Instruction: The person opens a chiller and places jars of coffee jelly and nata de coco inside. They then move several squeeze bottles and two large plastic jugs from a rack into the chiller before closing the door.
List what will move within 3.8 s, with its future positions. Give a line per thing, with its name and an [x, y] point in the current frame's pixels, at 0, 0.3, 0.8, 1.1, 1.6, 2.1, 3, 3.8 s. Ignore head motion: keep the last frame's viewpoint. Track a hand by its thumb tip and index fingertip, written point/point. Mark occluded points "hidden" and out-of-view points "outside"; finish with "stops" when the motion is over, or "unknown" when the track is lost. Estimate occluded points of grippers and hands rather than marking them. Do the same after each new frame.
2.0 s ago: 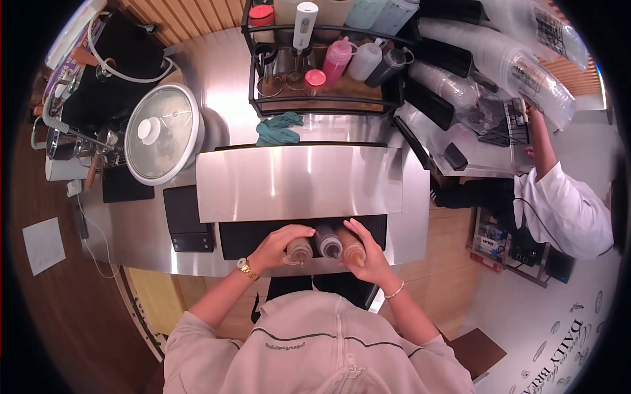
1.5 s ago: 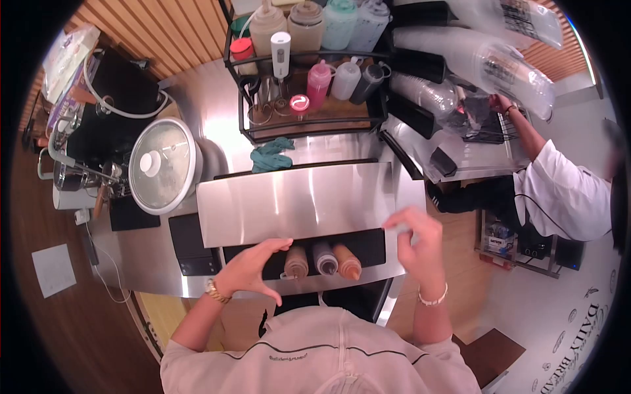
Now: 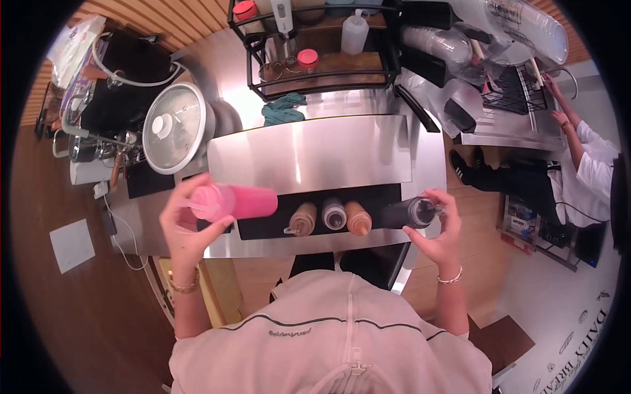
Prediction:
pink sauce squeeze bottle: [237, 202] [259, 223] [270, 223] stops
black sauce squeeze bottle: [406, 214] [391, 214] [385, 217] stops
left hand: [231, 219]/[207, 177] [263, 239]/[252, 213] [279, 244]/[270, 211] [240, 230]/[241, 202] unknown
right hand: [407, 227]/[426, 194] [389, 227]/[400, 202] [376, 234]/[393, 203] [398, 239]/[409, 197] [420, 226]/[420, 196] outside unknown

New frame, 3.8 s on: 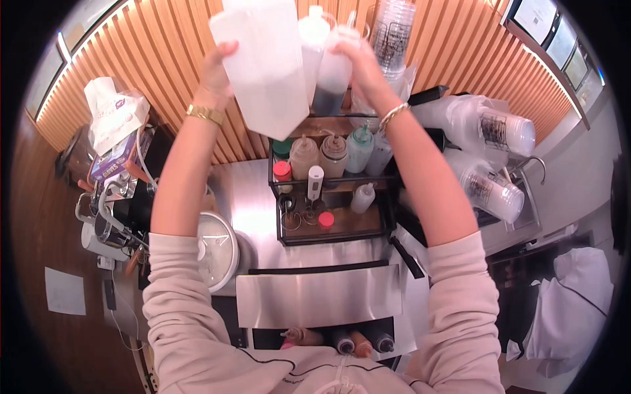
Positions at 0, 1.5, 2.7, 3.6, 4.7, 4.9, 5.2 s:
large plastic jug of clear syrup: [264, 67] [238, 383] [233, 374] hidden [235, 373] stops
large plastic jug with creamy residue: [312, 54] [258, 346] [262, 350] stops
translucent squeeze bottle with a little dark syrup: [335, 71] [264, 380] [305, 390] [411, 389] outside outside [373, 393]
beige-stained squeeze bottle: [304, 157] hidden hidden [303, 154] hidden hidden outside
left hand: [230, 42]/[258, 27] outside/[233, 357] [223, 388]/[212, 362] [307, 156]/[299, 126] unknown
right hand: [331, 45]/[333, 37] [264, 391]/[266, 373] outside/[304, 382] outside/[427, 373] unknown

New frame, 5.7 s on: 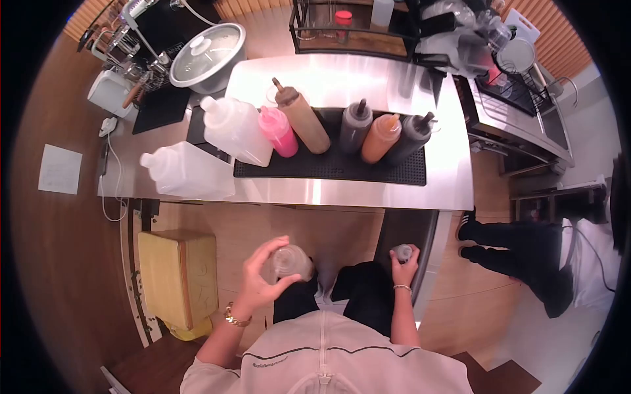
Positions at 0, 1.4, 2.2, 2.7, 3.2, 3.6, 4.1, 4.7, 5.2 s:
black sauce squeeze bottle: [410, 139] [410, 139] [410, 139] [408, 145] [402, 152] [411, 145] [390, 169] [399, 167] [404, 163]
translucent squeeze bottle with a little dark syrup: [403, 253] [357, 150] hidden hidden hidden hidden hidden hidden hidden
beige-stained squeeze bottle: [292, 263] [321, 217] [321, 213] [326, 217] [323, 215] [322, 208] [316, 163] hidden hidden
left hand: [297, 275]/[285, 242] [325, 222]/[319, 208] [325, 216]/[316, 201] [330, 223]/[323, 203] [328, 223]/[321, 203] [327, 214]/[320, 199] [326, 166]/[316, 155] [347, 226]/[347, 213] [387, 177]/[365, 148]
right hand: [392, 251]/[407, 246] [359, 140]/[367, 132] [332, 248]/[332, 234] [401, 140]/[451, 111] [392, 137]/[407, 105] [403, 126]/[414, 96] [398, 156]/[402, 136] [393, 149]/[398, 132] [392, 163]/[392, 144]

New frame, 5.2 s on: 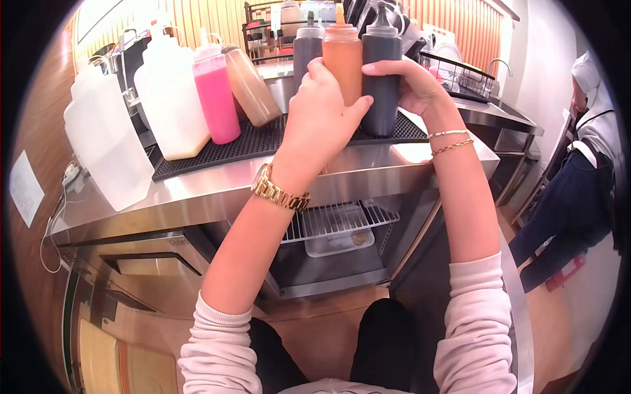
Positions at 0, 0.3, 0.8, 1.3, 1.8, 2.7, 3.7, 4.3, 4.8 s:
light brown sauce squeeze bottle: [251, 87] [251, 87] [251, 87] hidden hidden hidden [244, 78] [272, 67] [375, 275]
dark sauce squeeze bottle with clear cap: [307, 54] [307, 54] [307, 54] [307, 54] [307, 54] [307, 54] [302, 76] [306, 74] [400, 243]
orange sauce squeeze bottle: [342, 71] [347, 74] [438, 131] [331, 208] hidden hidden hidden hidden hidden
black sauce squeeze bottle: [382, 81] [388, 88] [466, 186] [354, 216] [337, 195] hidden hidden hidden hidden
left hand: [368, 102]/[323, 69] [370, 97]/[333, 73] [426, 188]/[389, 121] [329, 222]/[317, 200] [326, 173]/[318, 166] [321, 194]/[316, 189] [282, 111]/[247, 84] [293, 94]/[251, 58] [357, 317]/[372, 267]
right hand: [365, 70]/[355, 57] [367, 72]/[357, 54] [476, 146]/[458, 105] [329, 223]/[358, 196] [332, 180]/[343, 166] [336, 188]/[342, 180] [290, 64]/[313, 54] [291, 77]/[289, 77] [391, 273]/[392, 212]

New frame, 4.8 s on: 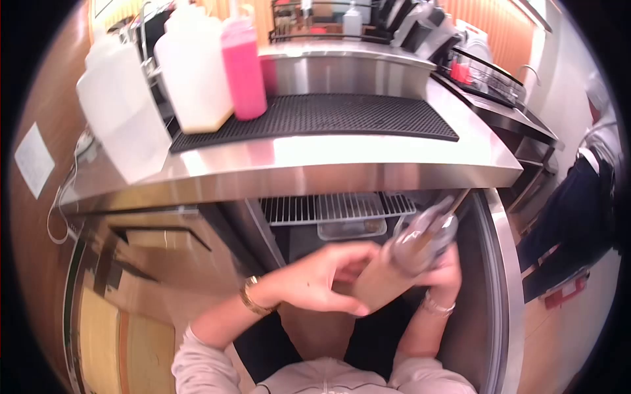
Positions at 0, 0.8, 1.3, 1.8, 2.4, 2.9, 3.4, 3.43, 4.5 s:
pink sauce squeeze bottle: [244, 69] [244, 69] [244, 69] [250, 85] [321, 257] [354, 182] hidden hidden hidden
large plastic jug of clear syrup: [123, 108] [123, 108] [123, 108] [123, 108] [123, 108] [123, 108] [123, 108] [123, 108] [54, 216]
left hand: [370, 312]/[391, 263] [344, 171]/[340, 167] [226, 177]/[197, 149] [280, 65]/[236, 11] [348, 275]/[340, 221] [370, 177]/[355, 160] [372, 273]/[379, 255] [364, 280]/[369, 266] [60, 308]/[72, 177]
right hand: [407, 270]/[415, 209] [361, 173]/[363, 165] [358, 181]/[365, 170] [356, 186]/[368, 175] [360, 180]/[376, 167] [360, 178]/[375, 165] [352, 180]/[365, 170] [353, 183]/[365, 172] [191, 48]/[204, 42]

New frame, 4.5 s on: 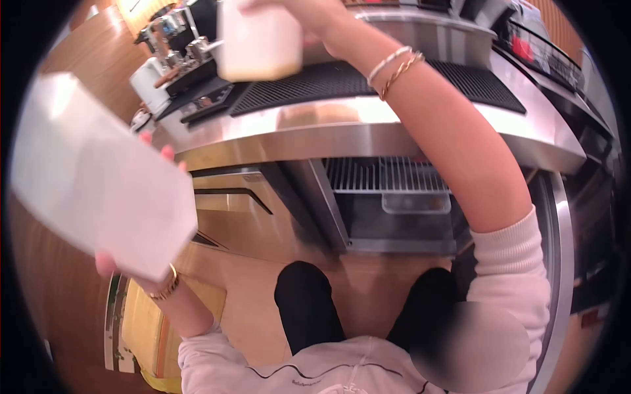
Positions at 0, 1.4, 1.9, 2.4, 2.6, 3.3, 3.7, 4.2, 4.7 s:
large plastic jug of clear syrup: [104, 177] [358, 185] [349, 165] [346, 159] [346, 155] hidden hidden hidden hidden
large plastic jug with creamy residue: [259, 39] [404, 176] [402, 163] [392, 156] [392, 155] hidden hidden hidden hidden
left hand: [101, 264]/[126, 143] [375, 211]/[339, 185] [369, 176]/[332, 160] [357, 158]/[326, 145] [349, 154]/[323, 142] [372, 213]/[360, 191] [368, 214]/[362, 185] [366, 216]/[364, 185] [369, 209]/[365, 191]
right hand: [245, 13]/[257, 11] [401, 172]/[411, 149] [398, 159]/[410, 141] [397, 157]/[407, 146] [399, 153]/[409, 145] [419, 193]/[426, 183] [409, 233]/[423, 214] [399, 248]/[413, 230] [407, 253]/[418, 236]

